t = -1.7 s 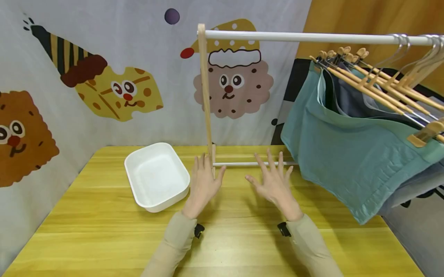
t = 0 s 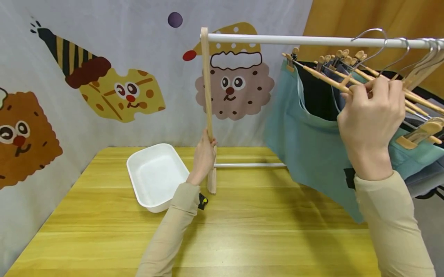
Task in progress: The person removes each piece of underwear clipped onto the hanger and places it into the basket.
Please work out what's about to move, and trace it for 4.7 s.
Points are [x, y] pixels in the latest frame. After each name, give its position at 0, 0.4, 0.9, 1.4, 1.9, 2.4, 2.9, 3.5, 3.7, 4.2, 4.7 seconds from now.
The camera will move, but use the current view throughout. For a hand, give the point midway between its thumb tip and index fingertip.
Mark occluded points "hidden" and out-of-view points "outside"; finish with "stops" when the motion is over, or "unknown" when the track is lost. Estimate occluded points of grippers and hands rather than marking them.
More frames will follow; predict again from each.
teal underwear: [327, 154] [306, 163] [287, 180] [274, 192] [271, 194] [264, 190] [264, 195] [295, 218] [294, 217] [290, 216] [289, 213]
wooden clip hanger: [347, 89] [322, 107] [289, 127] [273, 140] [271, 143] [271, 144] [270, 144] [268, 145] [264, 146] [254, 150] [238, 149]
left hand: [212, 135] [213, 133] [213, 114] [221, 113] [218, 126] [218, 129] [215, 129] [216, 131] [220, 126] [250, 151] [236, 148]
right hand: [357, 84] [331, 103] [300, 125] [282, 138] [280, 140] [280, 141] [280, 142] [277, 144] [273, 145] [262, 150] [283, 147]

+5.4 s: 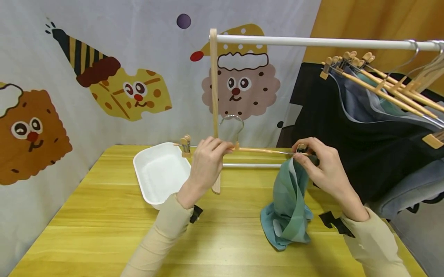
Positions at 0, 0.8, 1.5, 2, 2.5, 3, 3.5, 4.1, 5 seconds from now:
teal underwear: [288, 206] [288, 206] [289, 206] [289, 206] [287, 210] [282, 224] [282, 224] [282, 224] [289, 229]
wooden clip hanger: [237, 148] [236, 148] [236, 148] [236, 148] [236, 149] [235, 148] [247, 151] [255, 150] [257, 149]
left hand: [234, 148] [233, 148] [233, 148] [233, 149] [233, 149] [232, 148] [244, 152] [267, 174] [290, 223]
right hand: [297, 151] [295, 152] [295, 153] [295, 153] [296, 152] [290, 139] [264, 152] [273, 153] [274, 152]

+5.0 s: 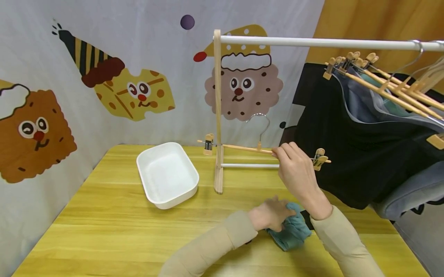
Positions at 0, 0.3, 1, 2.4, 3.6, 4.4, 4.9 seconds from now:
teal underwear: [291, 229] [281, 228] [229, 183] [170, 177] stops
wooden clip hanger: [259, 149] [261, 150] [266, 147] [268, 146] [273, 75] [251, 87] [246, 85]
left hand: [293, 224] [283, 219] [229, 173] [220, 139] stops
right hand: [276, 152] [277, 153] [283, 150] [285, 149] [300, 73] [266, 83] [268, 102]

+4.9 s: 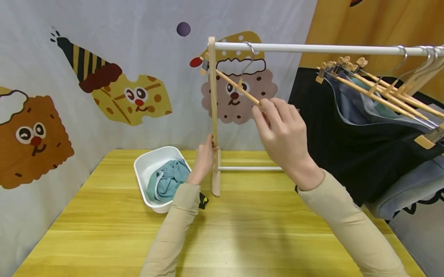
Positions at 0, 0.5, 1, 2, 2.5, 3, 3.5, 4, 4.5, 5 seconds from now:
black underwear: [355, 154] [355, 154] [355, 154] [328, 150] [312, 169] [290, 182] [278, 192] [275, 196] [271, 196] [270, 196]
wooden clip hanger: [371, 94] [371, 94] [370, 95] [359, 91] [330, 115] [305, 135] [291, 148] [283, 154] [280, 155] [278, 155]
left hand: [218, 142] [218, 143] [218, 142] [218, 142] [219, 141] [215, 133] [231, 128] [234, 133] [232, 137] [229, 137]
right hand: [261, 105] [323, 78] [382, 91] [367, 88] [339, 113] [313, 135] [296, 146] [288, 153] [286, 154] [284, 154]

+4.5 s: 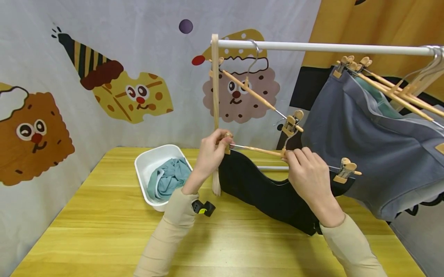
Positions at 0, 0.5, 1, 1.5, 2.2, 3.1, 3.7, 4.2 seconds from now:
black underwear: [274, 196] [273, 197] [273, 197] [274, 198] [274, 200] [284, 212] [287, 215] [291, 209]
wooden clip hanger: [284, 155] [282, 155] [281, 154] [281, 154] [280, 154] [274, 156] [267, 161] [259, 158]
left hand: [234, 137] [232, 136] [231, 136] [231, 136] [230, 136] [228, 130] [256, 159] [248, 156]
right hand: [289, 154] [287, 154] [286, 154] [286, 153] [286, 154] [281, 156] [273, 161] [315, 153]

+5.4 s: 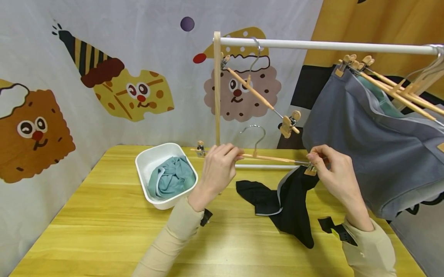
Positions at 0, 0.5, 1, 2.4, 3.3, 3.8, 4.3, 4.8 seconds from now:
black underwear: [291, 208] [292, 208] [292, 208] [286, 212] [292, 215] [289, 217] [260, 209] [190, 163]
wooden clip hanger: [255, 156] [255, 156] [256, 157] [259, 158] [274, 151] [276, 153] [286, 151] [291, 152]
left hand: [245, 154] [245, 154] [245, 154] [250, 156] [294, 201] [288, 207] [260, 195] [183, 151]
right hand: [312, 155] [313, 156] [312, 157] [285, 155] [299, 159] [302, 159] [311, 160] [315, 159]

